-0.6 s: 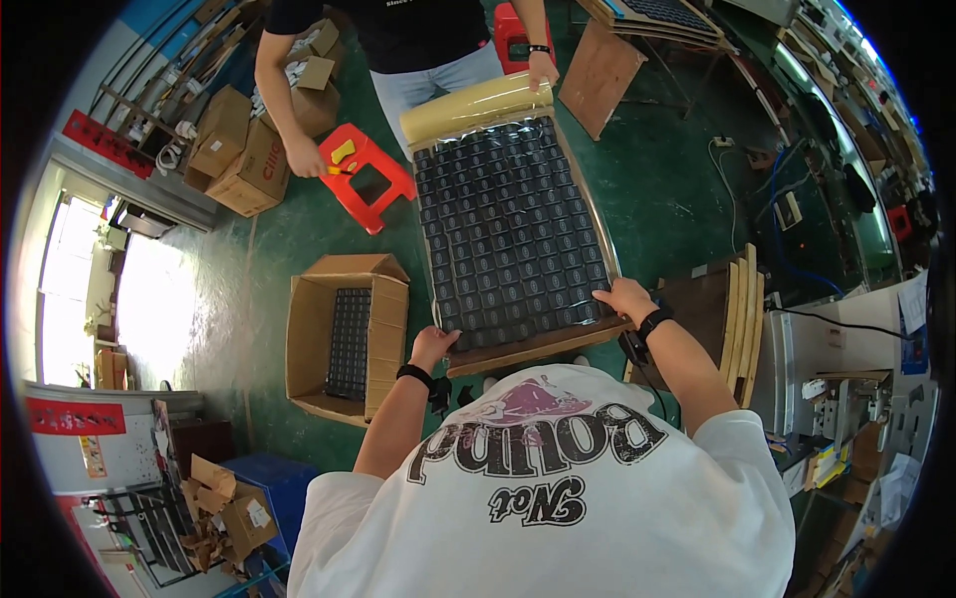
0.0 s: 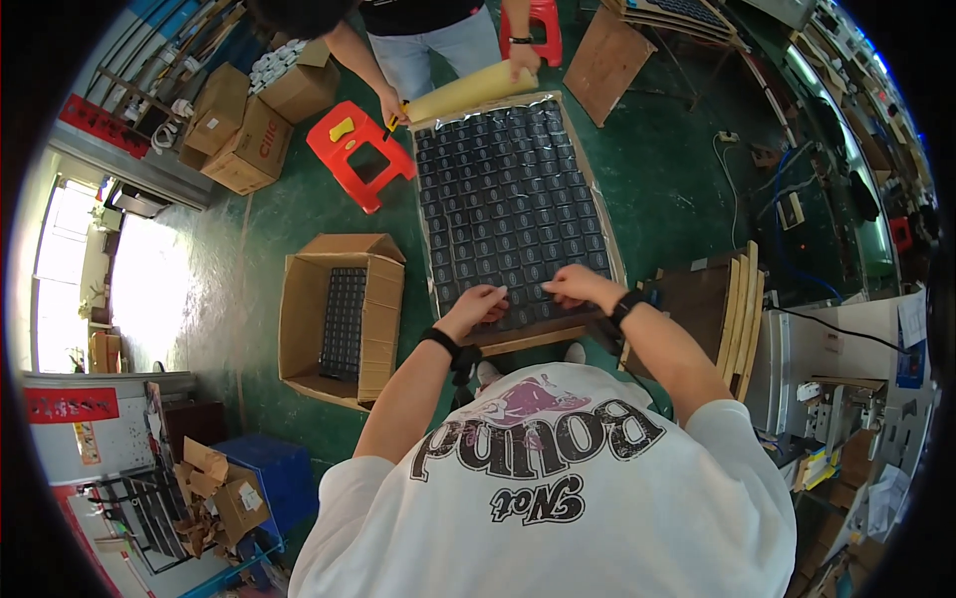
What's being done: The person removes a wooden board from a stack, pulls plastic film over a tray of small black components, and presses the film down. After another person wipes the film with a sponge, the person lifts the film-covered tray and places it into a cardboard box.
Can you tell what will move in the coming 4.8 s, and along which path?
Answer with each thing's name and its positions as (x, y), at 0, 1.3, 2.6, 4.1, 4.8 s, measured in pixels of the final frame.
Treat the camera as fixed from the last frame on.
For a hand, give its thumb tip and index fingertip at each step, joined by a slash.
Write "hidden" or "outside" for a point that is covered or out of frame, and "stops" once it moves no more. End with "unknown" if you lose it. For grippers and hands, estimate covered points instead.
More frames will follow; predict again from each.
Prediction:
clear plastic film: (505, 206) (510, 214) (513, 223) stops
left hand: (499, 290)/(499, 300) (447, 316)/(433, 316) (443, 334)/(439, 331) (439, 339)/(440, 340) (440, 339)/(439, 345)
right hand: (547, 284)/(558, 295) (611, 287)/(620, 295) (620, 309)/(630, 311) (629, 297)/(630, 296) (631, 305)/(626, 296)

